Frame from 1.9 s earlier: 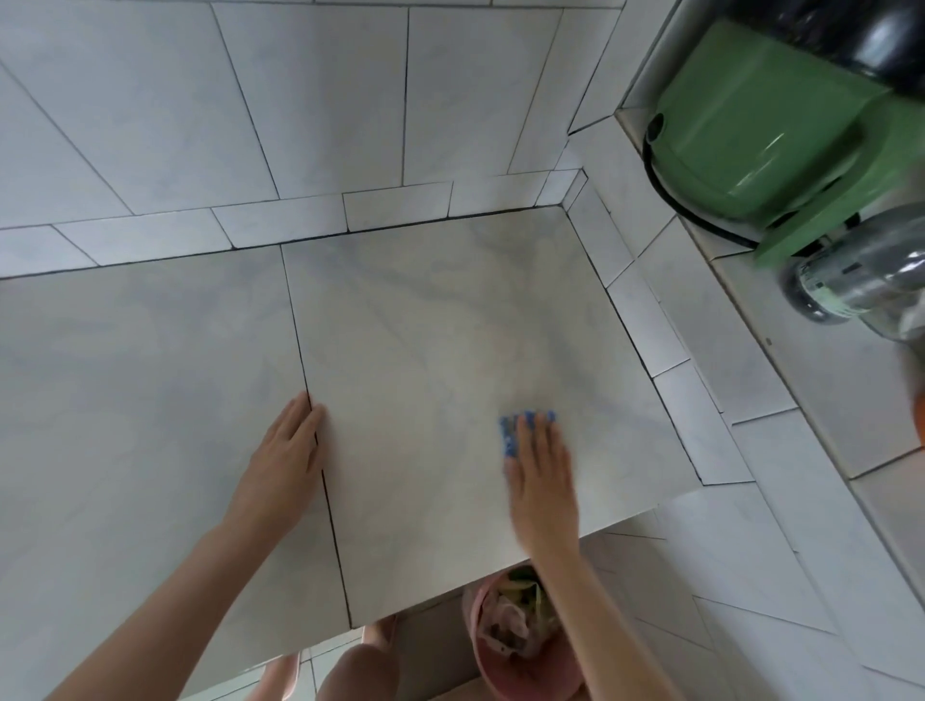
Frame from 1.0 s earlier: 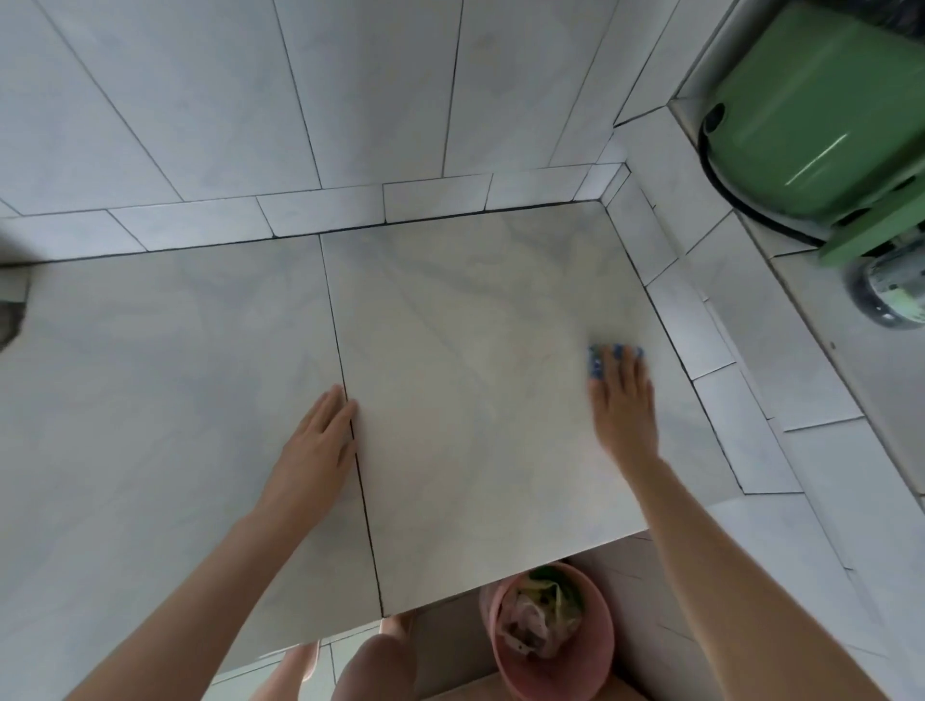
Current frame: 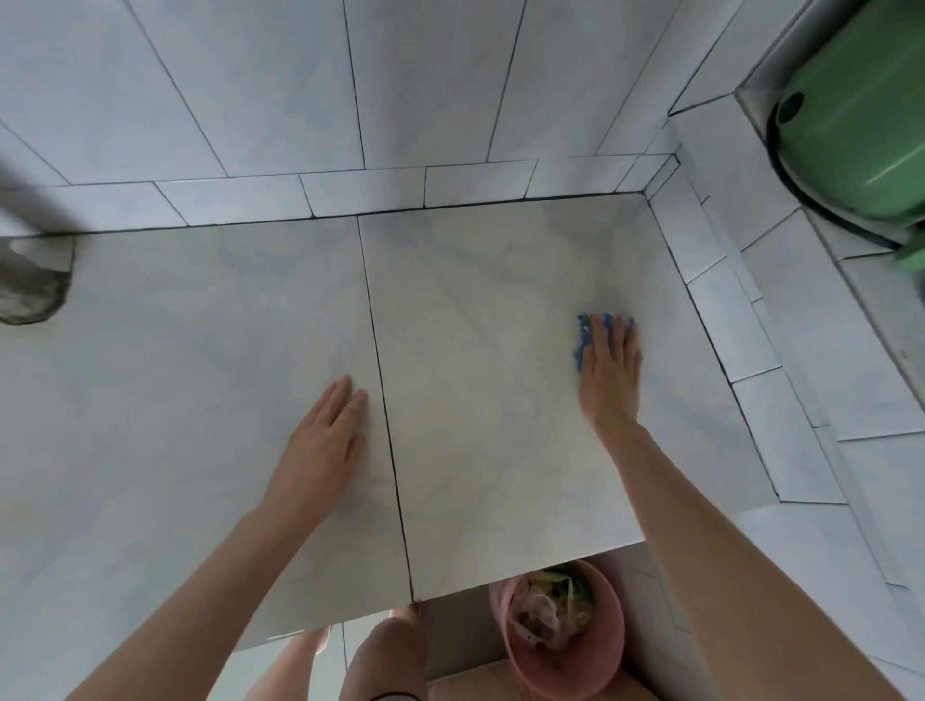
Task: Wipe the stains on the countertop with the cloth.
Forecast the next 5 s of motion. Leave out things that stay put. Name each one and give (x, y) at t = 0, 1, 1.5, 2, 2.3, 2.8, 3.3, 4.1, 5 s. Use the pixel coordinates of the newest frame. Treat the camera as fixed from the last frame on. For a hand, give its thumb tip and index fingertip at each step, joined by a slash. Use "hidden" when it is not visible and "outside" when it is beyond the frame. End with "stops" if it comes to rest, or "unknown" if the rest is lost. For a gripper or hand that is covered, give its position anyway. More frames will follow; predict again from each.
blue and yellow patterned cloth: (598, 337) (516, 285) (403, 409) (579, 458) (373, 531) (552, 504) (273, 591) (11, 584) outside
left hand: (352, 430)/(356, 391) (303, 428)/(301, 386) (305, 437)/(302, 393) (304, 453)/(307, 410) (279, 461)/(289, 435) (231, 510)/(244, 465) (107, 621)/(118, 567) outside outside
right hand: (587, 349)/(595, 319) (506, 299)/(515, 263) (414, 424)/(397, 388) (565, 477)/(584, 439) (369, 557)/(375, 504) (541, 526)/(566, 488) (260, 634)/(274, 572) outside/(19, 562) outside

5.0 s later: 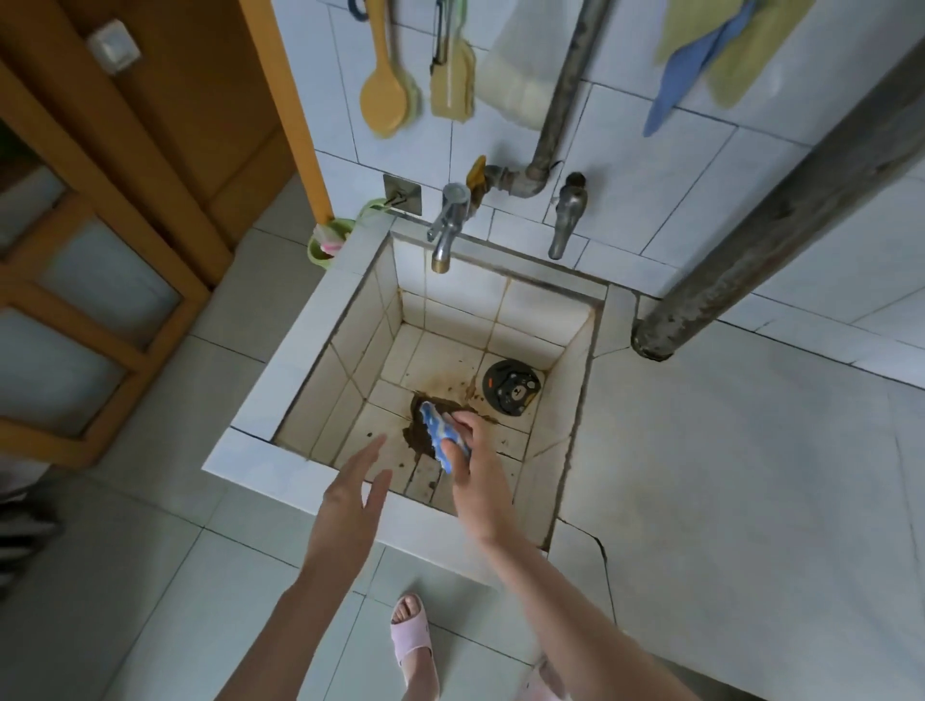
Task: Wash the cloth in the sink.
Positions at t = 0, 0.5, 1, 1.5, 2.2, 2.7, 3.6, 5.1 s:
blue and yellow patterned cloth: (442, 434) (426, 402) (425, 340) (425, 301) (433, 289) (433, 292) (439, 305) (440, 299)
chrome faucet lever handle: (448, 210) (448, 210) (448, 210) (451, 208) (458, 212) (460, 216) (465, 227) (465, 227)
left hand: (387, 469)/(389, 433) (407, 376)/(408, 368) (406, 329)/(413, 324) (408, 292)/(418, 290) (416, 277)/(424, 274) (417, 281)/(427, 275) (423, 291)/(429, 280) (438, 303)/(442, 289)
right hand: (450, 435)/(448, 417) (433, 387)/(429, 389) (491, 275)/(489, 265) (424, 224)/(457, 195) (449, 239)/(457, 187) (451, 239)/(457, 186) (451, 302)/(462, 299) (448, 281)/(433, 280)

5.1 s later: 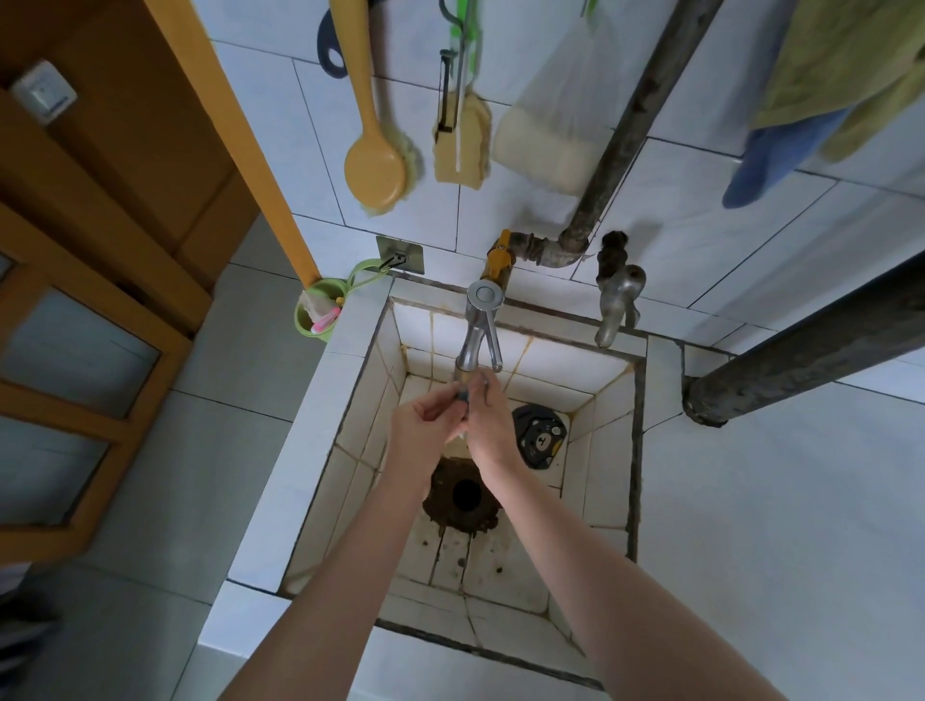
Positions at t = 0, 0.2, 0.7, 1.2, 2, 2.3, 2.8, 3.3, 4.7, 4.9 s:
blue and yellow patterned cloth: (462, 396) (463, 406) (467, 403) (452, 386) (457, 404) (444, 399) (442, 400) (461, 405) (441, 378) (451, 398)
left hand: (462, 405)/(464, 382) (453, 400)/(452, 385) (450, 390)/(459, 385) (451, 393)/(458, 383) (449, 402)/(450, 385) (452, 399)/(453, 383) (452, 400)/(457, 381) (440, 393)/(442, 388) (440, 386)/(449, 378) (451, 399)/(457, 392)
right hand: (470, 372)/(452, 374) (480, 366)/(462, 380) (480, 363)/(455, 374) (446, 387)/(440, 375) (478, 370)/(457, 380) (456, 381)/(440, 381) (449, 383)/(438, 371) (469, 388)/(465, 383) (440, 383)/(440, 356) (462, 381)/(447, 390)

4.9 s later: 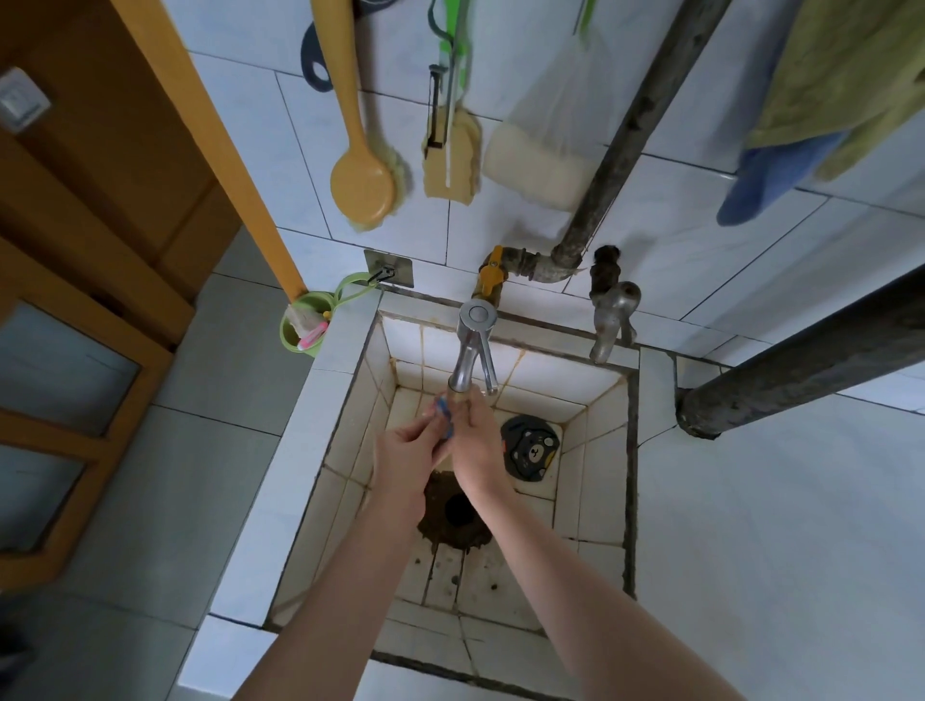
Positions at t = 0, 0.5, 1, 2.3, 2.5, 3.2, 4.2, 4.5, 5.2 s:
left hand: (444, 418)/(449, 410) (439, 415)/(443, 398) (431, 413)/(430, 400) (440, 416)/(442, 397) (447, 428)/(447, 408) (444, 419)/(442, 401) (420, 414)/(428, 411) (423, 408)/(441, 402) (432, 422)/(437, 406)
right hand: (454, 399)/(439, 408) (439, 406)/(430, 381) (471, 389)/(444, 397) (439, 404)/(424, 390) (457, 390)/(441, 398) (462, 388)/(441, 398) (464, 403)/(462, 405) (433, 403)/(443, 403) (437, 395)/(421, 399)

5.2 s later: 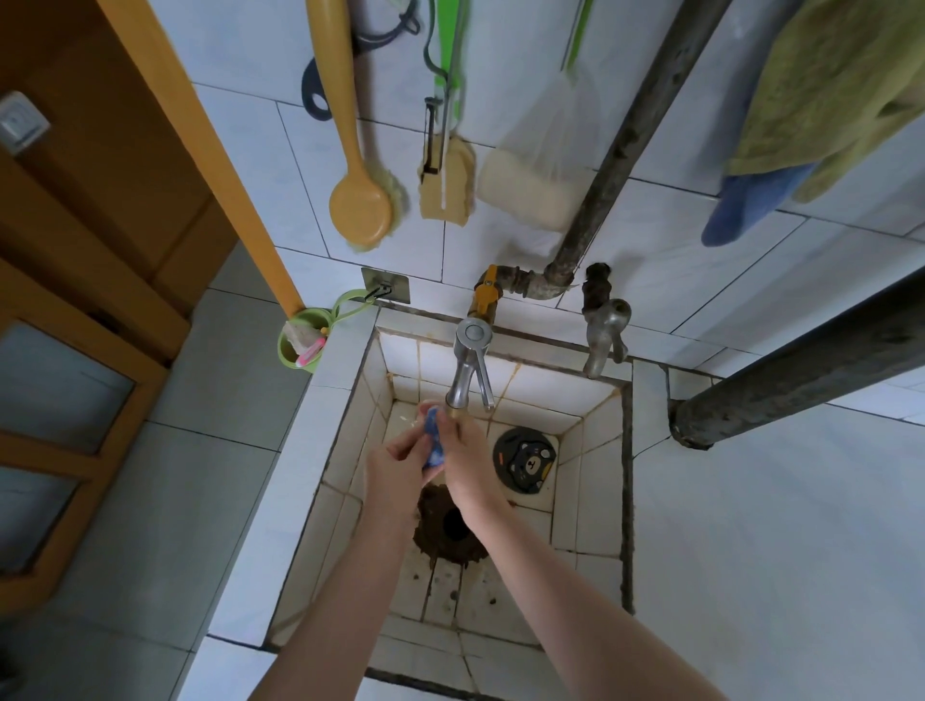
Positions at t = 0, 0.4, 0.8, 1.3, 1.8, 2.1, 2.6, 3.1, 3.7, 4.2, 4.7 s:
left hand: (430, 437)/(434, 421) (425, 431)/(431, 414) (421, 434)/(425, 417) (432, 438)/(434, 417) (408, 448)/(417, 425) (411, 441)/(421, 422) (433, 438)/(425, 437) (416, 421)/(422, 419) (442, 436)/(444, 429) (429, 430)/(429, 426) (429, 430)/(429, 425)
right hand: (434, 411)/(418, 414) (430, 427)/(417, 407) (442, 414)/(427, 415) (453, 410)/(439, 418) (449, 415)/(443, 420) (437, 441)/(440, 424) (471, 401)/(471, 404) (471, 399)/(467, 412) (457, 410)/(441, 421) (443, 424)/(430, 420) (427, 433)/(422, 421)

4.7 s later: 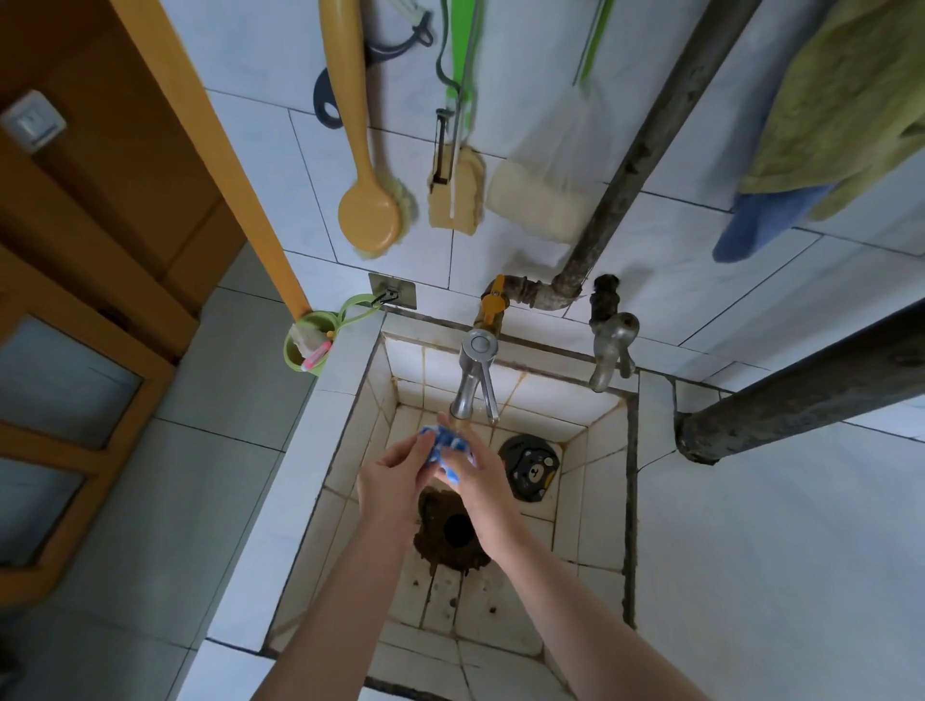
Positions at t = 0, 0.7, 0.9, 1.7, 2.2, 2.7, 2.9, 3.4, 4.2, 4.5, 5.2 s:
left hand: (433, 438)/(433, 433) (445, 441)/(438, 428) (453, 450)/(448, 428) (441, 442)/(443, 432) (447, 441)/(448, 424) (435, 448)/(434, 429) (441, 453)/(441, 435) (427, 435)/(423, 431) (439, 444)/(436, 430) (427, 438)/(426, 428) (422, 435)/(426, 432)
right hand: (431, 442)/(426, 429) (445, 428)/(430, 427) (449, 427)/(436, 432) (473, 423)/(456, 426) (457, 423)/(438, 432) (442, 434)/(424, 424) (454, 421)/(454, 421) (444, 447)/(446, 439) (442, 426)/(426, 422) (448, 419)/(435, 423) (433, 430)/(440, 428)

